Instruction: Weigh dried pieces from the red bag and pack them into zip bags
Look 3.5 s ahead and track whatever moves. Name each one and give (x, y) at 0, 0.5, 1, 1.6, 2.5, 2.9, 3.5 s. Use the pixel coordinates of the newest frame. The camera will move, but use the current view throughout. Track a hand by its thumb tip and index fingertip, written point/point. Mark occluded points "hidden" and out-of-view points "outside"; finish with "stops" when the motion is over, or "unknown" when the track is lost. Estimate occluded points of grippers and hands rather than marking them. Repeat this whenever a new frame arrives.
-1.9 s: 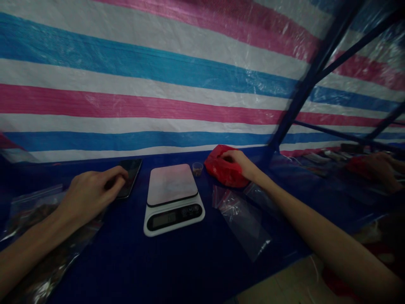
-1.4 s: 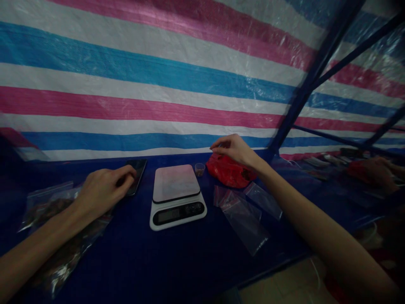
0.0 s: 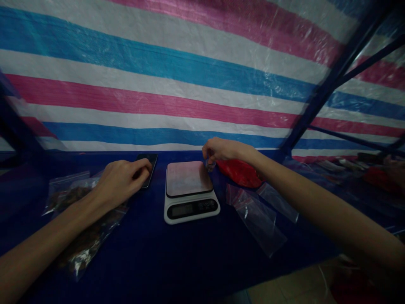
right hand: (212, 162)/(206, 162) (209, 161)/(200, 155) (205, 157)/(203, 156) (206, 156)/(204, 155) (254, 165)/(249, 163) (253, 155)/(247, 155) (246, 156)/(243, 159)

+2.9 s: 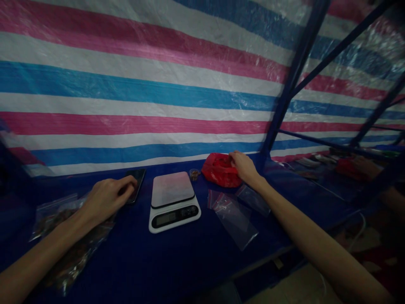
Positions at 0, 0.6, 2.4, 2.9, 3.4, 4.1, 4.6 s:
right hand: (231, 161)/(227, 161) (227, 162)/(225, 165) (225, 167)/(222, 161) (218, 166)/(217, 166) (223, 156)/(221, 156) (193, 171)/(191, 173) (196, 172)/(190, 173)

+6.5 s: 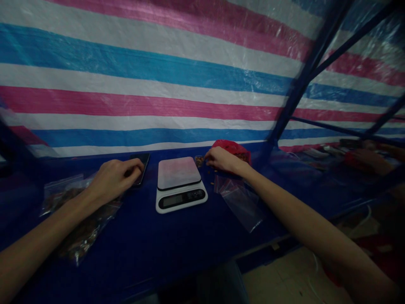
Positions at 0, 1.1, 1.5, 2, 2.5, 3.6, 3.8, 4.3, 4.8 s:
right hand: (207, 164)/(205, 163) (208, 151)/(203, 153) (211, 171)/(208, 170) (204, 152)/(199, 152) (217, 167)/(214, 171) (201, 153)/(199, 152) (202, 154)/(198, 154) (201, 156)/(195, 156) (213, 185)/(215, 181)

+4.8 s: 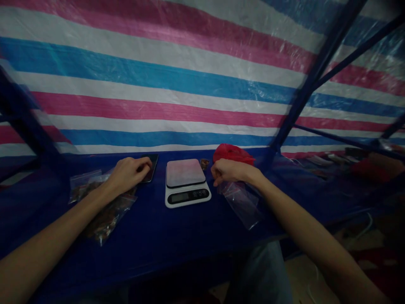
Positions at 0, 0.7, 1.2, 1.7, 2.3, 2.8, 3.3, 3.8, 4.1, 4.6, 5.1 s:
small clear plastic cup: (204, 165) (204, 165) (204, 165) (204, 165) (204, 165) (204, 165) (203, 158) (188, 171) stops
clear zip bag: (243, 206) (243, 206) (243, 206) (243, 206) (243, 206) (243, 206) (243, 206) (243, 206) (243, 207) (174, 158) (168, 169)
portion of brown dried pieces: (204, 163) (204, 163) (204, 163) (204, 163) (204, 163) (204, 163) (204, 155) (188, 168) stops
left hand: (148, 166)/(149, 169) (146, 165)/(148, 168) (147, 165)/(149, 168) (146, 166)/(148, 169) (146, 167)/(148, 171) (147, 167)/(150, 171) (146, 166)/(149, 170) (146, 166)/(149, 170) (149, 167)/(152, 171) (163, 170)/(162, 145) (163, 170)/(170, 168)
right hand: (216, 185)/(218, 182) (206, 168)/(206, 166) (203, 157)/(202, 158) (207, 151)/(205, 158) (211, 190)/(212, 196) (208, 172)/(208, 178) (201, 162)/(197, 144) (206, 171)/(200, 156) (233, 195)/(234, 193) (186, 146)/(185, 152) (173, 171)/(165, 171)

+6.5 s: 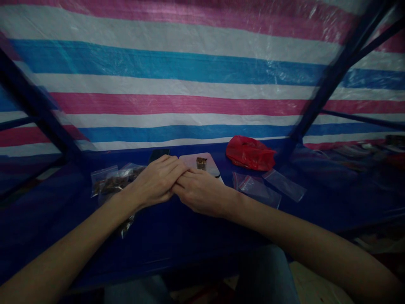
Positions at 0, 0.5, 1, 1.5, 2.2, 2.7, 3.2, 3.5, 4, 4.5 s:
small clear plastic cup: (201, 164) (202, 165) (193, 159) (186, 164) (183, 163) (225, 156) hidden hidden hidden hidden
clear zip bag: hidden hidden (171, 168) (173, 168) (174, 168) (167, 172) (194, 160) (203, 166) (198, 168) (199, 164)
portion of brown dried pieces: (201, 162) (202, 162) (191, 158) (183, 163) (174, 170) (168, 176) (194, 167) (201, 172) (199, 173) (197, 170)
left hand: (179, 180)/(189, 174) (164, 159)/(168, 155) (179, 164)/(179, 163) (182, 167)/(180, 163) (184, 167)/(185, 162) (181, 158)/(175, 161) (200, 137)/(196, 143) (200, 150)/(194, 154) (196, 149)/(193, 152) (192, 146)/(188, 147)
right hand: (178, 194)/(170, 188) (200, 169)/(197, 152) (187, 168)/(183, 156) (182, 173)/(189, 160) (189, 161)/(175, 152) (219, 158)/(225, 150) (195, 141)/(200, 153) (203, 148)/(204, 156) (201, 149)/(200, 157) (204, 147)/(200, 151)

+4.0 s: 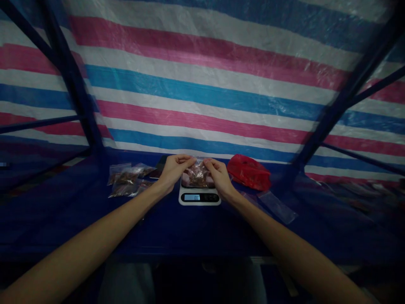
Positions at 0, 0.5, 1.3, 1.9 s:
left hand: (198, 159)/(195, 161) (195, 156)/(192, 156) (198, 159)/(195, 164) (203, 165)/(199, 171)

